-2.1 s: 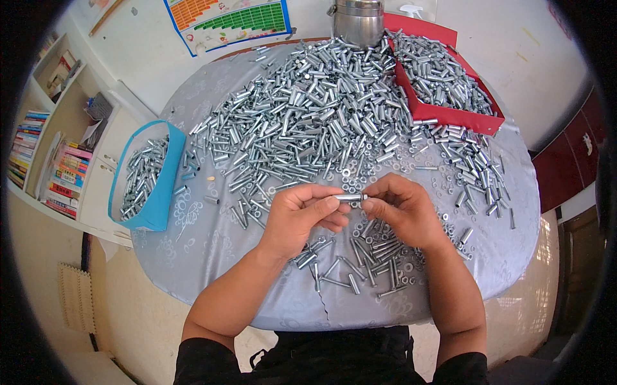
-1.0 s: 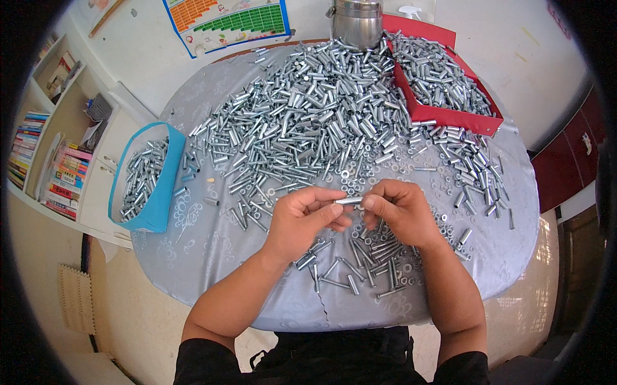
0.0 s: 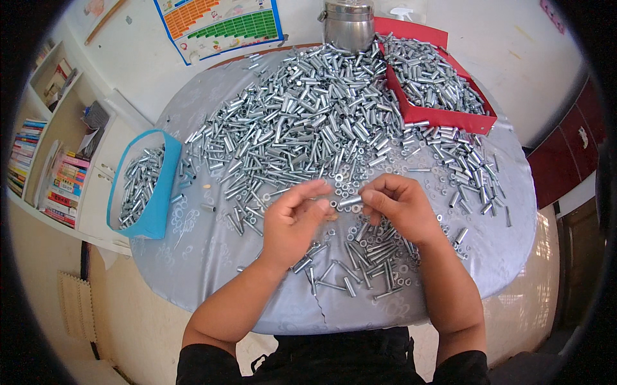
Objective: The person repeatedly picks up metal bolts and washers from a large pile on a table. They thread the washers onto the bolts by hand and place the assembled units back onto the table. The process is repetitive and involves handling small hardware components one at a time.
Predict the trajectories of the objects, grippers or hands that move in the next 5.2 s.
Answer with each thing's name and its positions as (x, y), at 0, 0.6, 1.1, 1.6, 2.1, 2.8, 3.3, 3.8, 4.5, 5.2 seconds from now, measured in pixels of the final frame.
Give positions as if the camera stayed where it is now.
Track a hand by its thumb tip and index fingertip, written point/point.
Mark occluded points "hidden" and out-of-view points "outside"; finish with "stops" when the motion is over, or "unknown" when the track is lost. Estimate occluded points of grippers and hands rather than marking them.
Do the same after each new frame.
assembled silver expansion bolt: hidden hidden hidden hidden hidden (357, 216) (351, 216) (350, 221) (339, 200) (340, 198)
left hand: (322, 204)/(324, 184) (305, 192)/(306, 176) (304, 191)/(305, 176) (305, 191)/(307, 177) (315, 197)/(317, 185) (329, 206)/(330, 191) (328, 207)/(330, 194) (328, 207)/(329, 194) (326, 203)/(331, 194) (324, 201)/(330, 192)
right hand: (364, 198)/(361, 202) (413, 152)/(396, 146) (408, 156)/(398, 161) (384, 198)/(380, 192) (376, 224)/(370, 215) (371, 225)/(372, 214) (364, 224)/(365, 212) (362, 225)/(361, 215) (357, 212)/(355, 195) (357, 206)/(361, 205)

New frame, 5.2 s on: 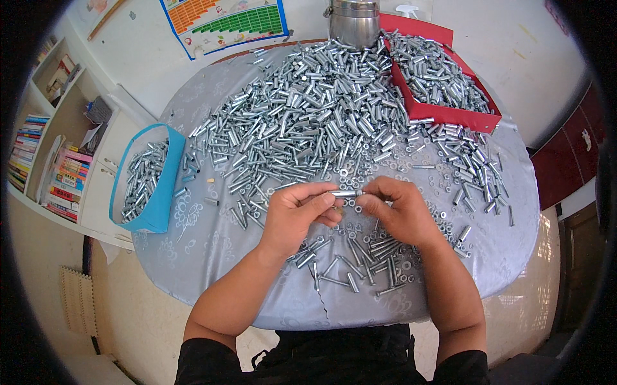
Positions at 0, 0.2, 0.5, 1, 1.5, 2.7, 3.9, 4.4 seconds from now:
assembled silver expansion bolt: (345, 193) (345, 194) (347, 195) (361, 231) hidden hidden hidden hidden
left hand: (328, 196)/(335, 187) (328, 196)/(335, 187) (330, 198)/(336, 188) (310, 187)/(309, 167) (307, 183)/(306, 165) (310, 185)/(311, 170) (326, 199)/(328, 192) (323, 198)/(324, 191)
right hand: (361, 201)/(365, 201) (361, 197)/(362, 192) (360, 205)/(360, 195) (371, 217)/(368, 217) (425, 146)/(408, 142) (387, 220)/(380, 214) (377, 204)/(374, 196) (393, 191)/(388, 178)

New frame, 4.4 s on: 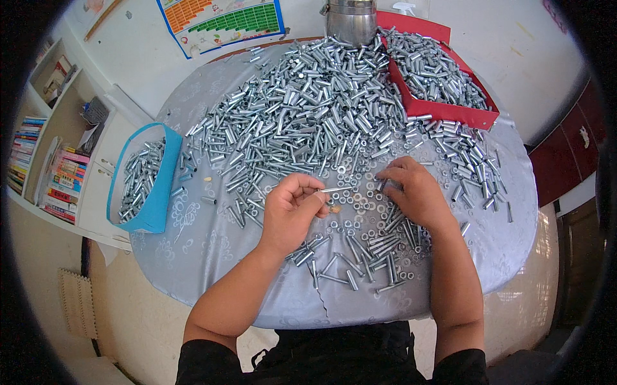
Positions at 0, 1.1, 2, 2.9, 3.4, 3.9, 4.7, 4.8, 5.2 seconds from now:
silver metal sleeve: hidden (393, 166) (391, 170) (355, 186) (343, 189) (334, 182) stops
right hand: (391, 188)/(386, 175) (394, 173)/(393, 162) (396, 177)/(395, 166) (369, 193)/(366, 181) (368, 191)/(368, 183) (362, 201)/(365, 195) (372, 198)/(367, 192) stops

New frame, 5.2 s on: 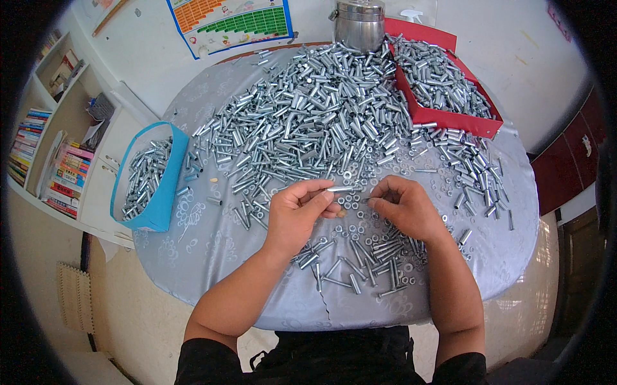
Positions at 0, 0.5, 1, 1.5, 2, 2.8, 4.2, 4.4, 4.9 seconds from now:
flat silver washer: (370, 200) (364, 188) (360, 193) (354, 186) (351, 184) (359, 190) stops
right hand: (373, 204)/(375, 200) (370, 195)/(370, 190) (365, 201)/(367, 192) (376, 203)/(377, 193) (380, 220)/(378, 213) (371, 196)/(373, 188) (368, 208)/(371, 196) (374, 193)/(372, 184) (371, 195)/(366, 189)

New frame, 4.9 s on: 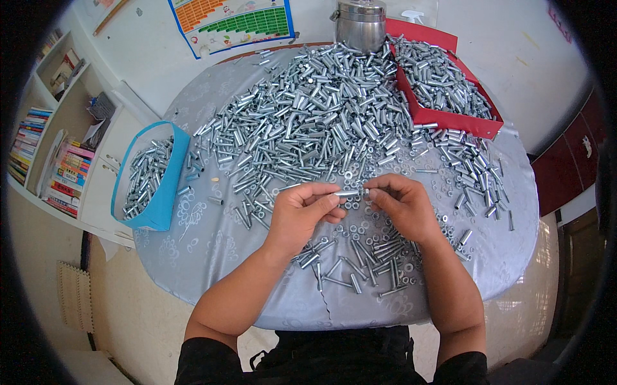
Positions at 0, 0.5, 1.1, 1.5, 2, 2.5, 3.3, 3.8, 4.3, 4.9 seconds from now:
right hand: (372, 195)/(367, 189) (370, 200)/(367, 188) (369, 196)/(369, 190) (367, 204)/(370, 206) (368, 198)/(369, 200) (367, 203)/(368, 197) (365, 200)/(366, 195) (371, 195)/(367, 188) (377, 229)/(378, 229) (413, 159)/(401, 158)

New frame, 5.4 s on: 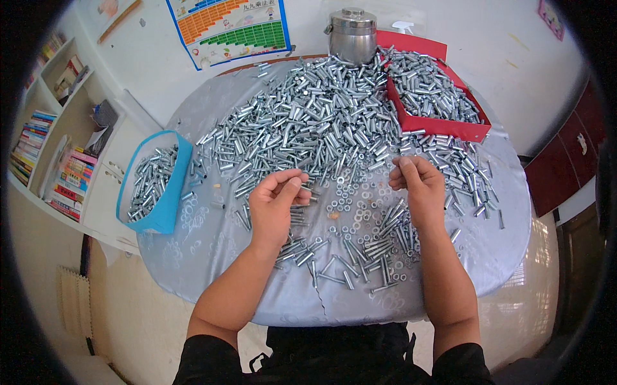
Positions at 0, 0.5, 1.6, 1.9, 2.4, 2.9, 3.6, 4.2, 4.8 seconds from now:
silver threaded bolt: hidden hidden hidden (316, 195) (317, 194) (318, 194) (322, 190) (328, 192) (336, 201)
silver metal sleeve: hidden hidden hidden hidden hidden (386, 167) (360, 184) (350, 189) (342, 200)
left hand: (294, 180)/(299, 173) (306, 201)/(307, 191) (302, 195)/(304, 185) (302, 187)/(306, 180) (303, 188)/(306, 181) (305, 188)/(308, 181) (310, 192)/(314, 183) (316, 196)/(319, 187) (329, 206)/(335, 197)
right hand: (404, 160)/(394, 164) (393, 167)/(384, 172) (384, 184)/(384, 180) (395, 175)/(395, 168) (385, 182)/(383, 172) (391, 168)/(390, 160) (369, 185)/(366, 177) (360, 192)/(360, 184) (354, 203)/(353, 194)

